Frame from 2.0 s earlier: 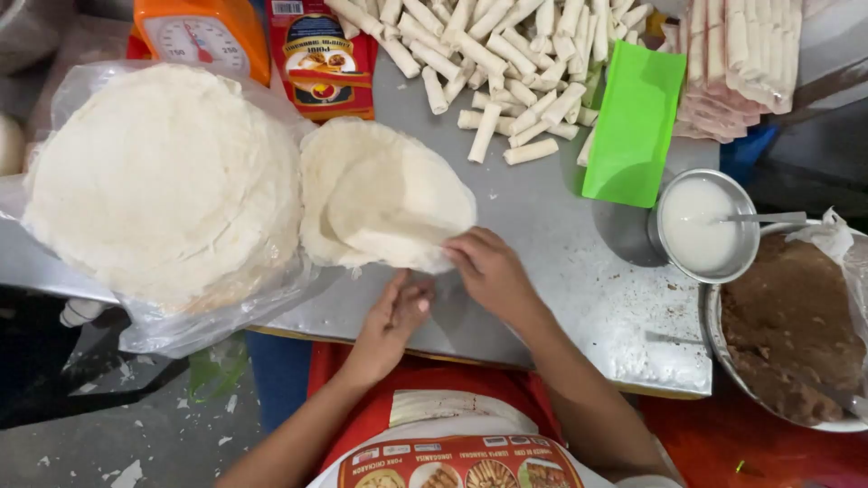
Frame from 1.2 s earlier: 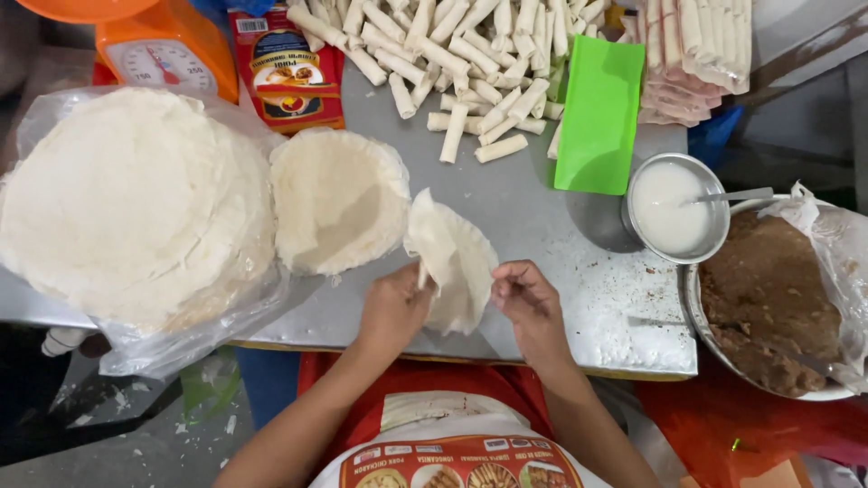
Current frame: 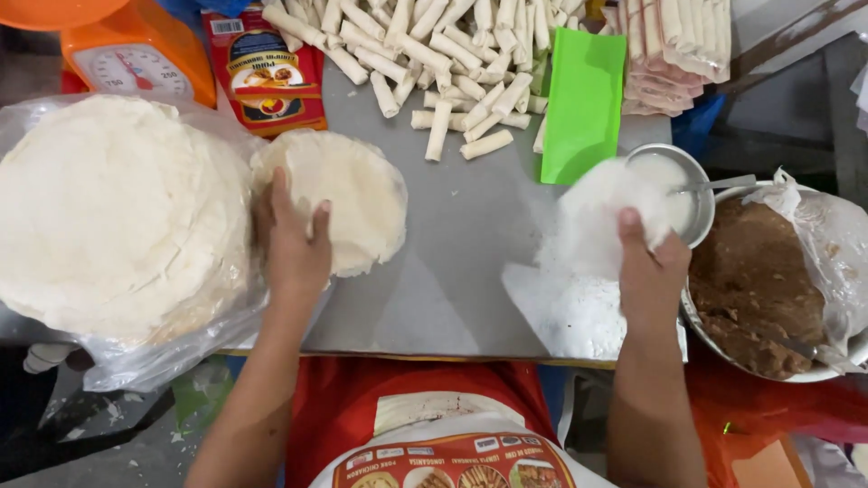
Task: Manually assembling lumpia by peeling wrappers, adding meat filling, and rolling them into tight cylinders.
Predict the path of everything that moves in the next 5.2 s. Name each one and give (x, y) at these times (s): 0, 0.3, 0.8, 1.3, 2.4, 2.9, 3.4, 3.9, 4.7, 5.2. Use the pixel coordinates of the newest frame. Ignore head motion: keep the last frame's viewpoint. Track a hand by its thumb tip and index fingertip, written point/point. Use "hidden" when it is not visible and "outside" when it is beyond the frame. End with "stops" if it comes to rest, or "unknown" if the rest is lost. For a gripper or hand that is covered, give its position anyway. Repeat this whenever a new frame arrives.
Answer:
thin white lumpia wrapper: (617, 217) (489, 233) (472, 266) (466, 267) (472, 268) (473, 269) (473, 267) (473, 266) (479, 256) (470, 242)
metal fork: (653, 313) (653, 313) (653, 313) (653, 313) hidden (743, 304) (494, 296) (500, 296) (590, 303) (642, 307)
left hand: (321, 203)/(275, 170) (428, 267)/(416, 230) (463, 343)/(466, 321) (451, 330)/(449, 327) (448, 324)/(460, 313) (447, 321)/(459, 315) (446, 321)/(450, 327) (452, 319)/(457, 323) (461, 275)/(469, 271) (467, 283)/(484, 256)
right hand: (622, 215)/(622, 213) (488, 328)/(468, 282) (613, 220)/(639, 195) (447, 266)/(449, 221) (762, 353)/(774, 353) (771, 315)/(763, 301) (542, 314)/(506, 302) (565, 309)/(525, 299) (762, 356)/(721, 322) (478, 282)/(479, 267)

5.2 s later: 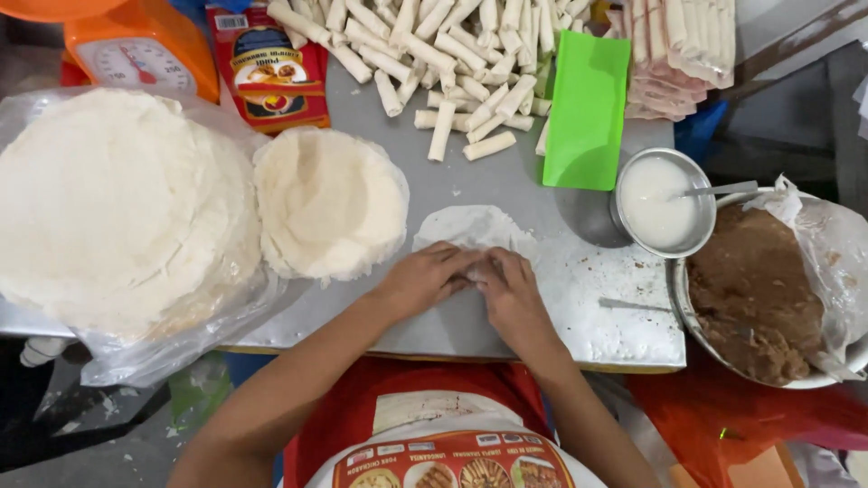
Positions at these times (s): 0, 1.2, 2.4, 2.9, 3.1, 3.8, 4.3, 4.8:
thin white lumpia wrapper: (472, 241) (458, 267) (477, 260) (482, 242) (484, 234) hidden hidden (337, 79)
thin white lumpia wrapper: hidden hidden hidden hidden hidden (339, 204) (468, 248) (450, 251)
left hand: (469, 282)/(486, 255) (408, 302)/(423, 285) (471, 278)/(472, 270) (463, 242)/(470, 240) (473, 237)/(478, 235) (404, 339)/(420, 328) (432, 332)/(436, 322) (413, 278)/(420, 271)
right hand: (480, 281)/(480, 267) (475, 328)/(445, 294) (477, 282)/(481, 265) (496, 247)/(489, 231) (496, 235)/(491, 224) (389, 257)/(375, 261) (454, 326)/(444, 308) (452, 289)/(459, 306)

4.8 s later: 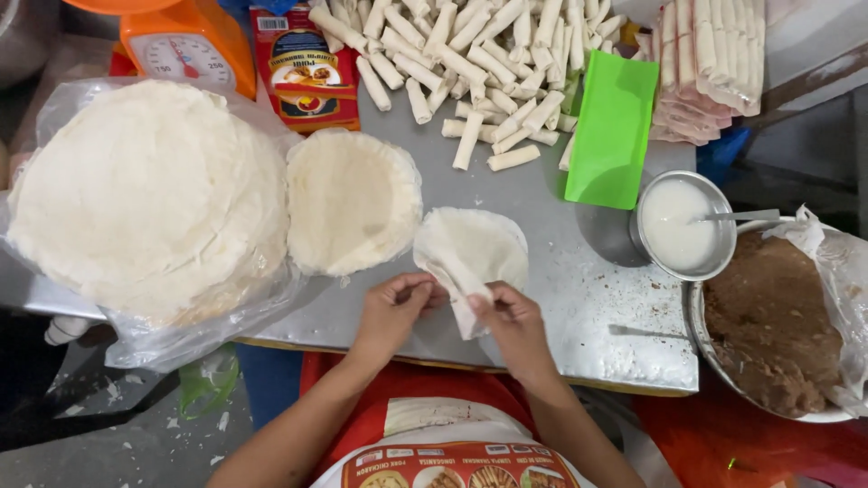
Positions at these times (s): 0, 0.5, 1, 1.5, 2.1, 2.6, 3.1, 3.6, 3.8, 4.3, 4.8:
thin white lumpia wrapper: (471, 260) (490, 312) (625, 210) (523, 247) (482, 287) (483, 285) (490, 285) stops
thin white lumpia wrapper: hidden (417, 276) (357, 198) (355, 205) stops
metal fork: (655, 333) (655, 333) (655, 333) (655, 333) (655, 333) (655, 333) (693, 333) (737, 333) (754, 332) (530, 321) (541, 326)
left hand: (432, 285)/(439, 279) (404, 220)/(401, 217) (369, 212)/(333, 161) (501, 320)/(495, 296) (467, 342)/(465, 329) (471, 362)/(472, 338) (471, 343)/(472, 331) (470, 340)/(481, 331) (470, 341)/(480, 333) (467, 347)/(474, 338) (476, 344)/(468, 348)
right hand: (471, 298)/(476, 316) (531, 312)/(535, 298) (649, 203)/(647, 228) (649, 247)/(678, 219) (487, 271)/(513, 230) (494, 317)/(507, 276) (795, 374)/(782, 370) (781, 350)/(750, 332) (809, 350)/(785, 331) (603, 365)/(557, 328) (612, 362)/(568, 335)

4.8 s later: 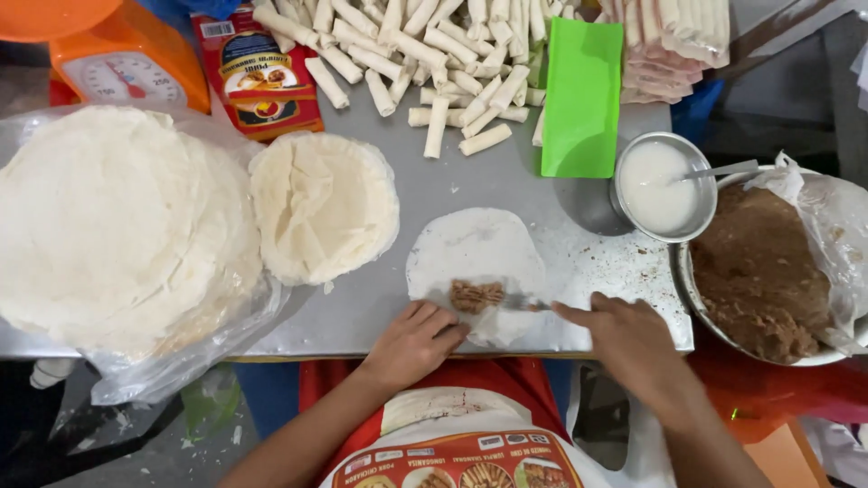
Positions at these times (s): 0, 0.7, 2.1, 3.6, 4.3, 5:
thin white lumpia wrapper: (476, 272) (475, 253) (458, 267) (477, 251) (476, 237) hidden
thin white lumpia wrapper: (324, 207) (324, 207) (324, 207) (324, 207) (324, 207) (438, 299)
metal fork: (529, 305) (629, 272) stops
left hand: (465, 331)/(458, 336) (463, 291)/(481, 257) (415, 306)/(439, 284) (468, 243)/(463, 238) (465, 234)/(476, 213) (435, 271)/(456, 269)
right hand: (603, 332)/(558, 310) (472, 293)/(472, 273) (473, 328)/(458, 300) (491, 242)/(487, 242) (498, 237)/(485, 220) (457, 305)/(452, 265)

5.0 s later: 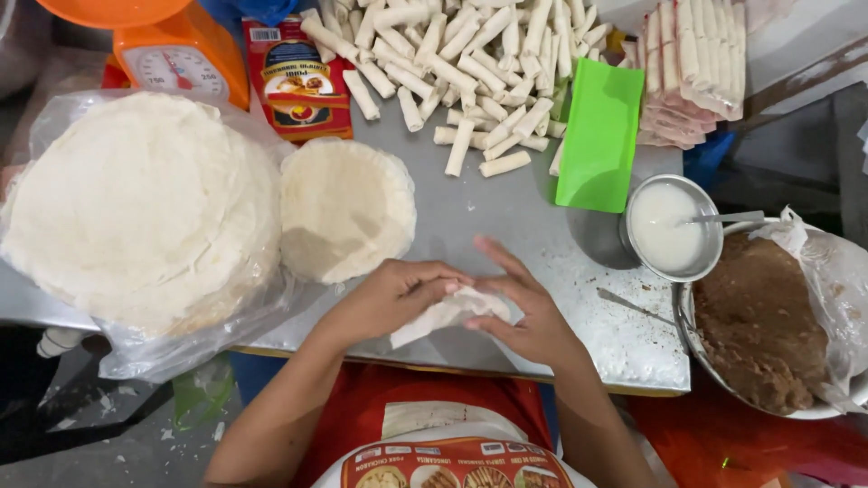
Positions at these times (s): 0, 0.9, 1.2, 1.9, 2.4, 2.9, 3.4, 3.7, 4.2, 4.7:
thin white lumpia wrapper: (450, 312) (519, 272) (488, 290) (486, 282) (475, 291) (485, 290) stops
metal fork: (642, 308) (642, 308) (642, 308) (642, 308) (642, 308) hidden hidden hidden (580, 317) (499, 309)
left hand: (450, 285)/(470, 285) (509, 306)/(506, 296) (466, 300)/(451, 295) (472, 349)/(467, 352) (463, 340)/(474, 346) (470, 348)/(478, 344) (469, 350)/(477, 342) (468, 346)/(478, 341) (473, 355)/(474, 341) (470, 350)/(464, 351)
right hand: (467, 320)/(467, 280) (625, 255)/(656, 232) (655, 234)/(672, 210) (445, 305)/(446, 260) (486, 267)/(501, 226) (697, 310)/(693, 306) (767, 335)/(776, 291) (747, 314)/(737, 305) (625, 362)/(601, 325) (546, 329)/(515, 319)

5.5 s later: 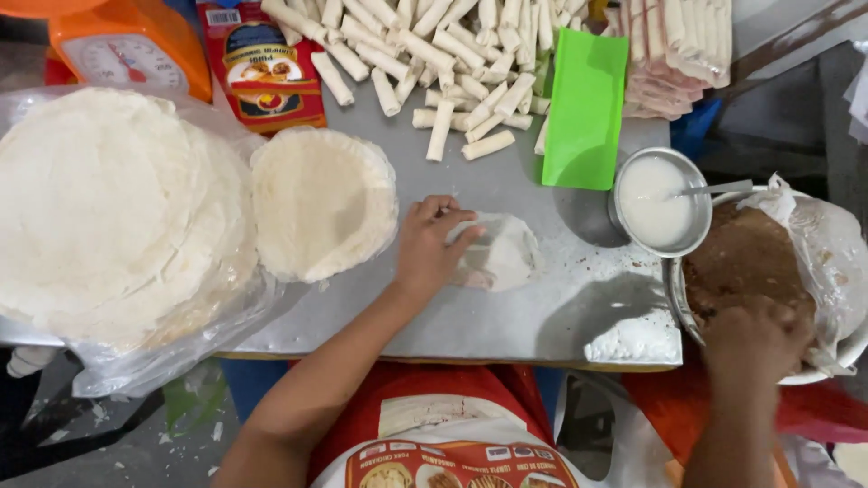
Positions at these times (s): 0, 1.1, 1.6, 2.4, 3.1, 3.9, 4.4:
thin white lumpia wrapper: (488, 252) (481, 254) (457, 270) (473, 266) (474, 248) (471, 243) hidden
left hand: (480, 229)/(474, 214) (443, 279)/(448, 268) (400, 311)/(421, 290) (464, 295)/(467, 277) (464, 245)/(465, 244) (461, 232)/(471, 226) (396, 362)/(414, 342)
right hand: (726, 326)/(731, 322) (504, 297)/(497, 285) (476, 330)/(451, 299) (479, 298)/(472, 278) (494, 246)/(484, 244) (498, 247)/(487, 230) (377, 258)/(354, 237)

